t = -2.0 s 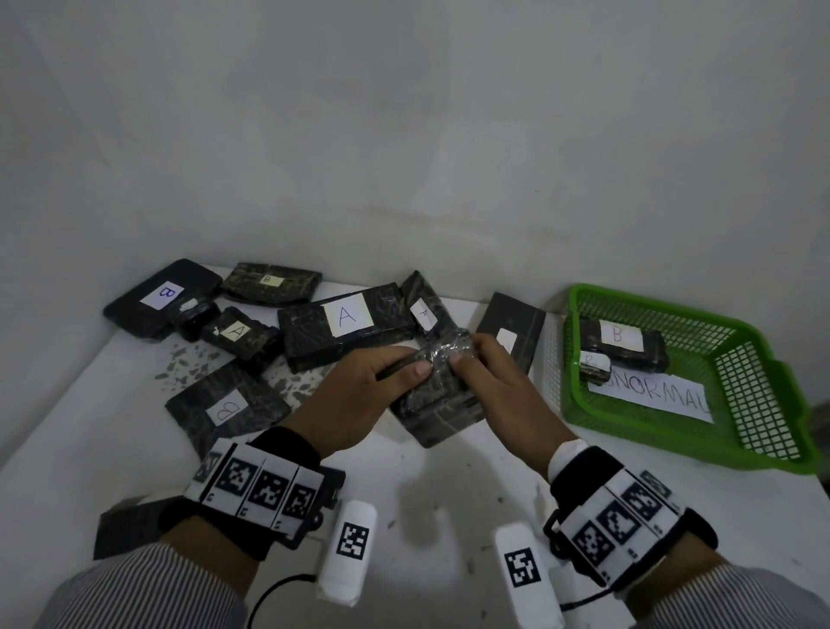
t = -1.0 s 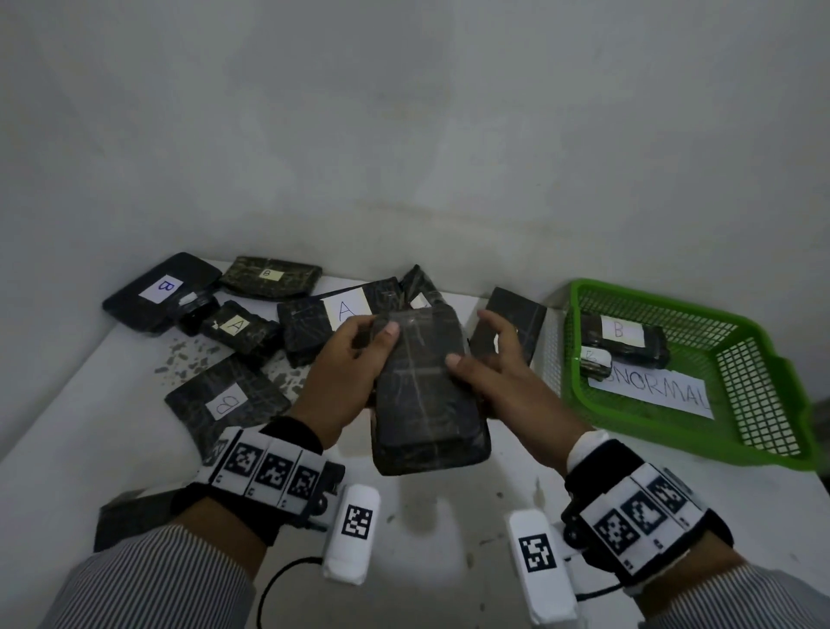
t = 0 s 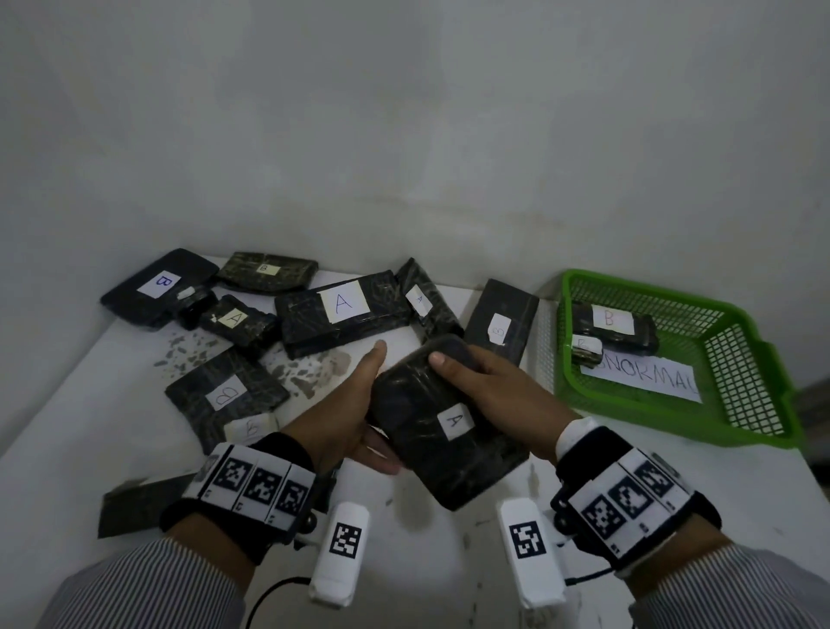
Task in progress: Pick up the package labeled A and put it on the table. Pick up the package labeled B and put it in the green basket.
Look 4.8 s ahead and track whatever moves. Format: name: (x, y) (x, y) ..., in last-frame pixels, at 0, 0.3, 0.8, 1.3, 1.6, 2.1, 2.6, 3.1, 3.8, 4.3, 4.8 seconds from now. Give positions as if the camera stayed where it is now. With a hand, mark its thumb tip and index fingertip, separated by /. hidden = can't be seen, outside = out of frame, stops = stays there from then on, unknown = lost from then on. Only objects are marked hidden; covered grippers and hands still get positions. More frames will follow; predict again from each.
large flat black package labeled A: (447, 421) (455, 476) (457, 530) (451, 523) stops
long dark package labeled B: (153, 503) (153, 503) (153, 503) (153, 503) (153, 503) (181, 496) (201, 495) (338, 376) (461, 371) (450, 343) (435, 344)
left hand: (390, 342)/(424, 392) (416, 411)/(430, 411) (406, 489)/(398, 516) (405, 495)/(396, 517) (391, 478)/(376, 509) (239, 498)/(222, 485) (158, 532)/(158, 473) (289, 375)/(283, 363) (475, 366)/(459, 343) (428, 331)/(420, 318) (418, 329)/(419, 328)
right hand: (431, 351)/(430, 362) (428, 412)/(444, 431) (501, 509)/(513, 514) (496, 497)/(538, 521) (482, 443)/(493, 443) (294, 455)/(309, 452) (189, 497)/(219, 455) (325, 371)/(336, 377) (493, 328)/(491, 323) (468, 340)/(487, 323) (460, 331)/(450, 331)

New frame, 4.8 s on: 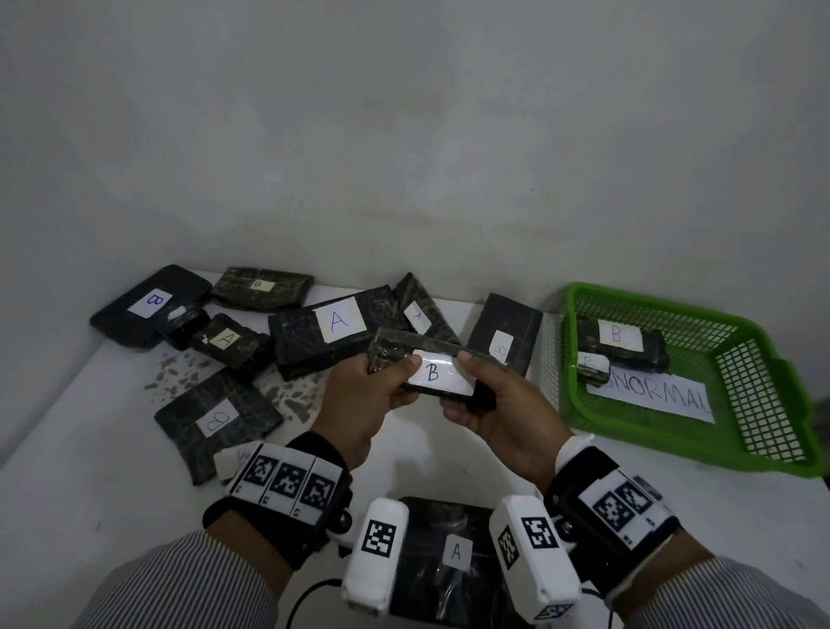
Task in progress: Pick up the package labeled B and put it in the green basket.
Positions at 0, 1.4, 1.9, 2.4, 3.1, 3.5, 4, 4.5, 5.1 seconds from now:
long dark package labeled B: (433, 367) (431, 389) (440, 389) (454, 387) (455, 402) (456, 408) (454, 402) (448, 387) (438, 378)
left hand: (414, 357)/(415, 355) (433, 384)/(429, 352) (431, 389)/(435, 384) (442, 392)/(452, 399) (443, 408)/(466, 421) (447, 415)/(445, 417) (453, 403)/(453, 419) (433, 374)/(443, 351) (448, 384)/(442, 369)
right hand: (458, 359)/(448, 357) (439, 406)/(434, 384) (449, 372)/(435, 377) (463, 352)/(456, 373) (464, 354)/(468, 353) (452, 355)/(464, 361) (467, 363)/(457, 365) (459, 387)/(448, 348) (456, 373)/(442, 354)

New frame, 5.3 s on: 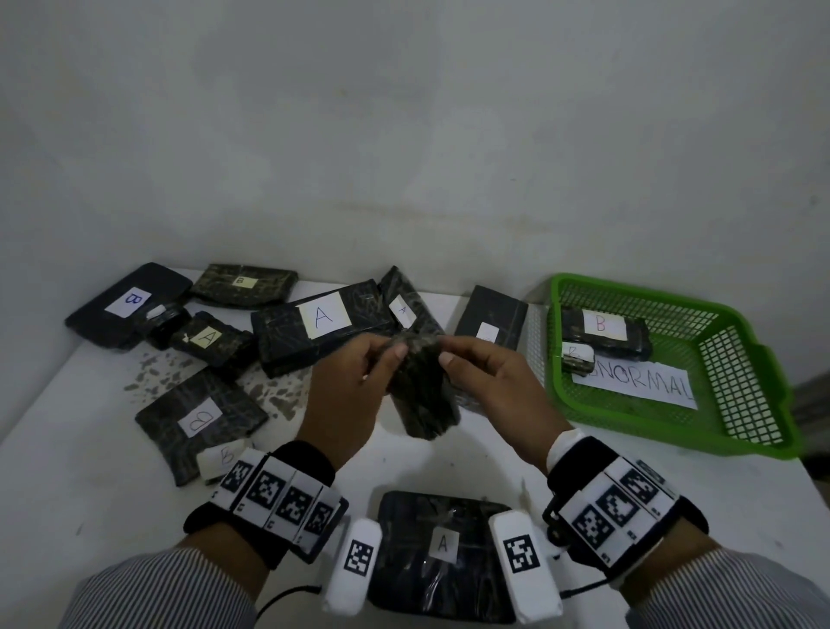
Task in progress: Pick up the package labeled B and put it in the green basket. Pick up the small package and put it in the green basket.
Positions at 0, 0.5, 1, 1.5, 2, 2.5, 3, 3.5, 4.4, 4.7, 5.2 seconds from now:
long dark package labeled B: (423, 384) (424, 366) (414, 377) (409, 370) (538, 370) (626, 391) (588, 395) hidden hidden (612, 393) (612, 393)
small package with white B label: (223, 459) (223, 459) (223, 459) (223, 459) (223, 459) (223, 459) (223, 459) (223, 459) (241, 460) (245, 441) (366, 404)
left hand: (397, 346)/(400, 355) (363, 365)/(369, 363) (398, 365)/(420, 367) (409, 367)/(389, 337) (539, 380)/(544, 381) (559, 369)/(551, 362) (557, 381)/(554, 363) (480, 392)/(477, 401) (195, 478)/(201, 458) (208, 450)/(196, 444) (325, 400)/(330, 389)
right hand: (444, 356)/(435, 340) (445, 372)/(448, 356) (421, 381)/(424, 343) (428, 400)/(428, 373) (553, 425)/(552, 381) (668, 406)/(644, 376) (622, 418)/(623, 391) (551, 364)/(560, 371) (228, 458)/(250, 453) (228, 437)/(250, 442) (368, 409)/(363, 404)

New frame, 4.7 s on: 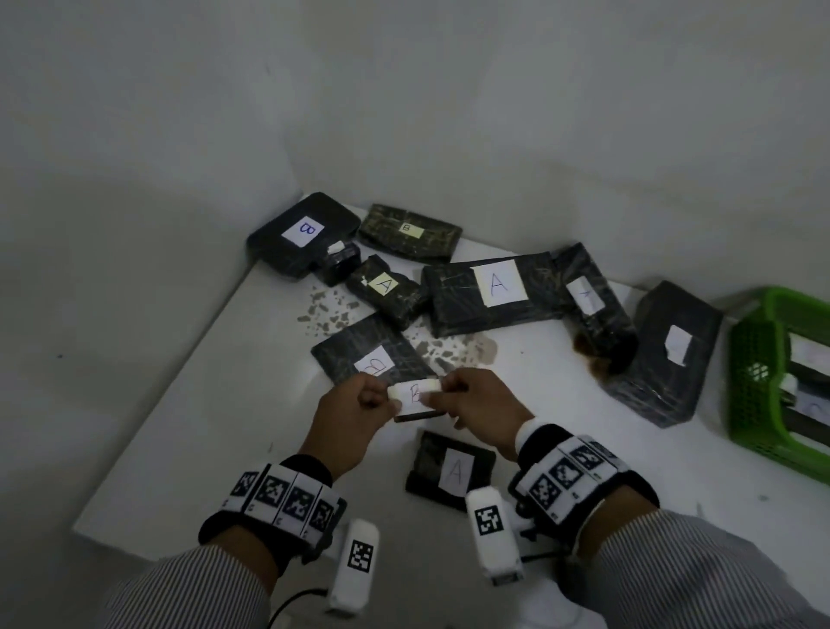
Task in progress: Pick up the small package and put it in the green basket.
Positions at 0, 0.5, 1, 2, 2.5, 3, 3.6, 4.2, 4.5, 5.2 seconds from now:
small package with white B label: (416, 398) (572, 395) (828, 454) outside outside outside outside outside outside (819, 479)
left hand: (399, 403)/(388, 395) (567, 390)/(567, 378) (672, 528)/(658, 507) (646, 498)/(634, 503) (641, 498)/(633, 502) (641, 498)/(636, 504) (646, 499)/(642, 506) (644, 497)/(636, 504) (645, 496)/(635, 503) (647, 499)/(641, 506)
right hand: (422, 396)/(439, 404) (604, 408)/(588, 399) outside outside outside outside outside outside outside outside

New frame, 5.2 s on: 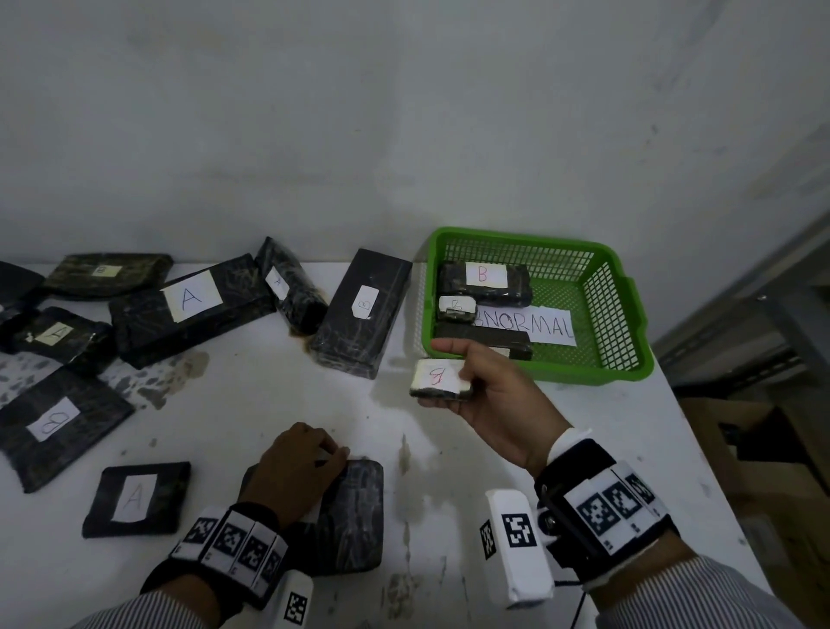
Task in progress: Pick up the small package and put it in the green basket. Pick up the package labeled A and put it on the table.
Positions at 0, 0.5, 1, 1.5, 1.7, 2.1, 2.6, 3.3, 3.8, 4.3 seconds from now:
small package with white B label: (441, 379) (484, 345) (521, 306) (499, 317) (497, 323) (496, 317) hidden hidden hidden (499, 318)
small flat black package labeled A: (136, 499) (136, 499) (136, 499) (136, 499) (136, 499) (136, 499) (136, 499) (148, 498) (135, 438) (304, 347)
left hand: (345, 449)/(334, 458) (296, 462)/(287, 472) (309, 445)/(307, 463) (300, 450)/(294, 474) (302, 449)/(290, 475) (296, 453)/(282, 480) (270, 458)/(266, 476) (122, 514)/(104, 467) (97, 444)/(100, 425) (256, 366)/(256, 322)
right hand: (452, 369)/(430, 348) (476, 347)/(478, 318) (532, 313)/(526, 305) (508, 301)/(513, 319) (494, 321)/(508, 332) (515, 326)/(524, 330) (428, 304)/(434, 322) (136, 491)/(168, 449) (128, 426)/(151, 408) (311, 359)/(329, 310)

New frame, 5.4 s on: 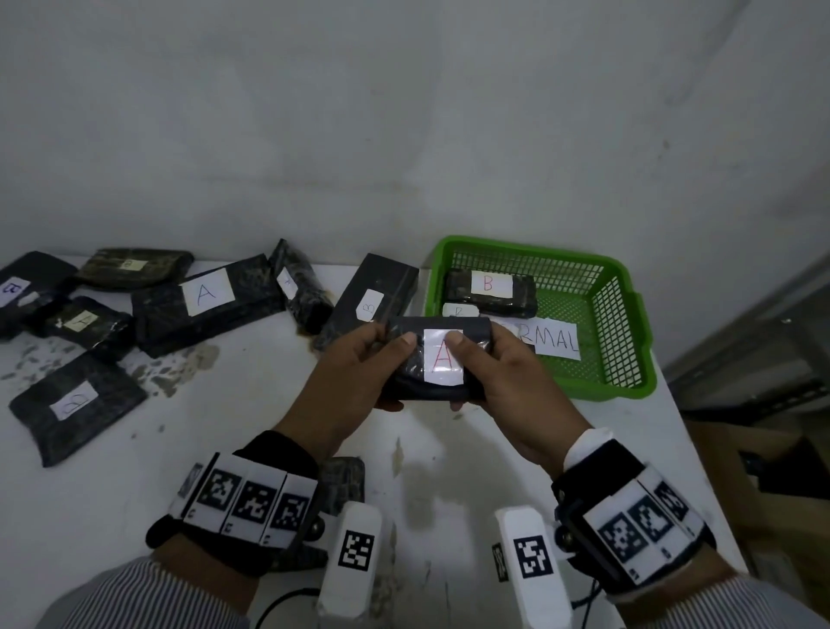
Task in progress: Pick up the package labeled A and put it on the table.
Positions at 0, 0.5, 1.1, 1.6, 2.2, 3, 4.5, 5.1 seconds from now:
small flat black package labeled A: (438, 358) (428, 368) (425, 363) (417, 351) (424, 350) (420, 358) (412, 346) (407, 338)
left hand: (407, 335)/(421, 336) (402, 334)/(409, 350) (389, 332)/(397, 356) (400, 331)/(409, 343) (393, 338)/(410, 338) (394, 345)/(396, 327) (388, 337)/(385, 336) (389, 319)/(400, 336)
right hand: (452, 337)/(442, 334) (437, 337)/(434, 346) (439, 326)/(428, 346) (422, 340)/(426, 345) (453, 325)/(434, 319) (432, 345)/(441, 332) (423, 332)/(431, 325) (421, 356)/(423, 329)

